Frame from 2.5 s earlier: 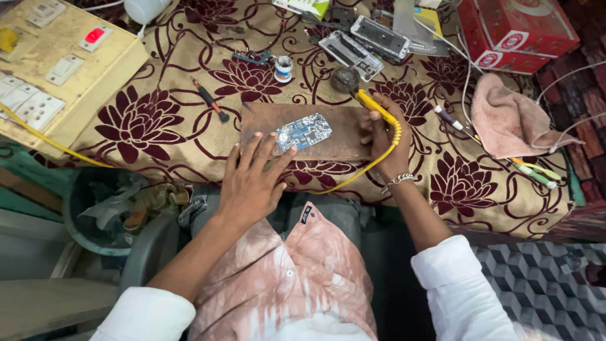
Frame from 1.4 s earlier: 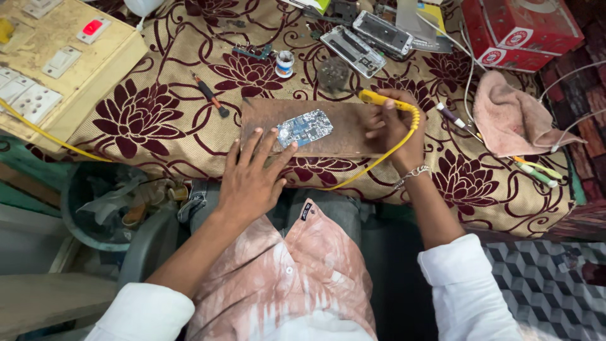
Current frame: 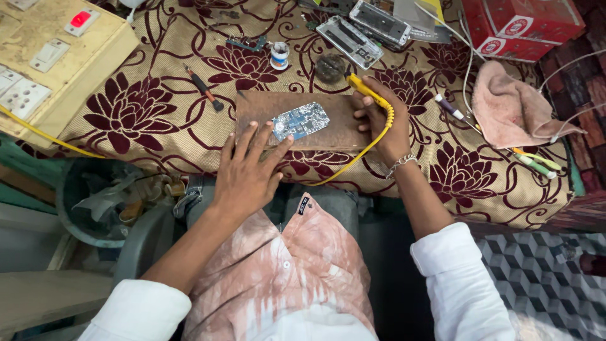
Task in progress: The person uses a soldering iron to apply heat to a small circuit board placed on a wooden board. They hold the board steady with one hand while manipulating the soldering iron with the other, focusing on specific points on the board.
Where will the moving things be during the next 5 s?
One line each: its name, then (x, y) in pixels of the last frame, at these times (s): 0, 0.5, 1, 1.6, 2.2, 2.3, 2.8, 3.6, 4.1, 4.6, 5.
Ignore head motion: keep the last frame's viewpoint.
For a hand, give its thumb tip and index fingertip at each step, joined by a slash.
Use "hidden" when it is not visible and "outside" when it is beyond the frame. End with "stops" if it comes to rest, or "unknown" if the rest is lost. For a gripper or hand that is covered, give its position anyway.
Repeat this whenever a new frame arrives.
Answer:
yellow soldering iron: (362, 87) (361, 89) (386, 102) (380, 102) (379, 102) (378, 103) (374, 102) (380, 102) (380, 101) (377, 103) (371, 104)
right hand: (363, 96)/(364, 78) (364, 97)/(363, 81) (432, 90)/(401, 92) (416, 95)/(394, 93) (415, 94)/(394, 93) (414, 94)/(393, 93) (410, 95)/(390, 92) (416, 93)/(396, 91) (416, 94)/(396, 92) (414, 94)/(392, 94) (408, 95)/(387, 95)

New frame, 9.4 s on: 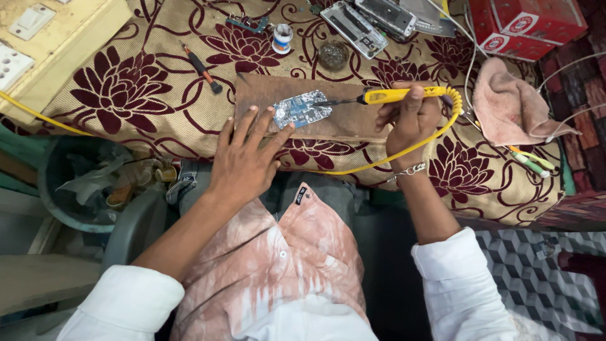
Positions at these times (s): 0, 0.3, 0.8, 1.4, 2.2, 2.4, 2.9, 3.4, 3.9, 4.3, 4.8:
right hand: (421, 88)/(399, 89) (413, 89)/(392, 90) (425, 88)/(402, 87) (423, 87)/(398, 89) (409, 91)/(390, 92) (408, 91)/(389, 91) (410, 91)/(390, 92) (422, 89)/(401, 89) (423, 89)/(401, 89) (419, 91)/(398, 90) (418, 94)/(395, 90)

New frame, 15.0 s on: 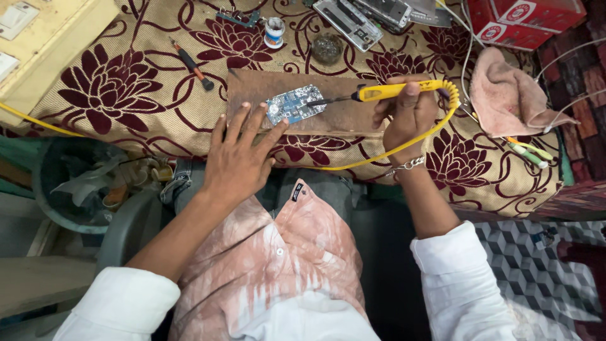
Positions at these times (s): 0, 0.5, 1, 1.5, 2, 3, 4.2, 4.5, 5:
right hand: (416, 84)/(392, 84) (407, 86)/(386, 85) (410, 85)/(391, 84) (414, 83)/(393, 84) (404, 86)/(385, 85) (404, 87)/(386, 85) (410, 88)/(390, 86) (419, 84)/(394, 84) (418, 68)/(393, 81)

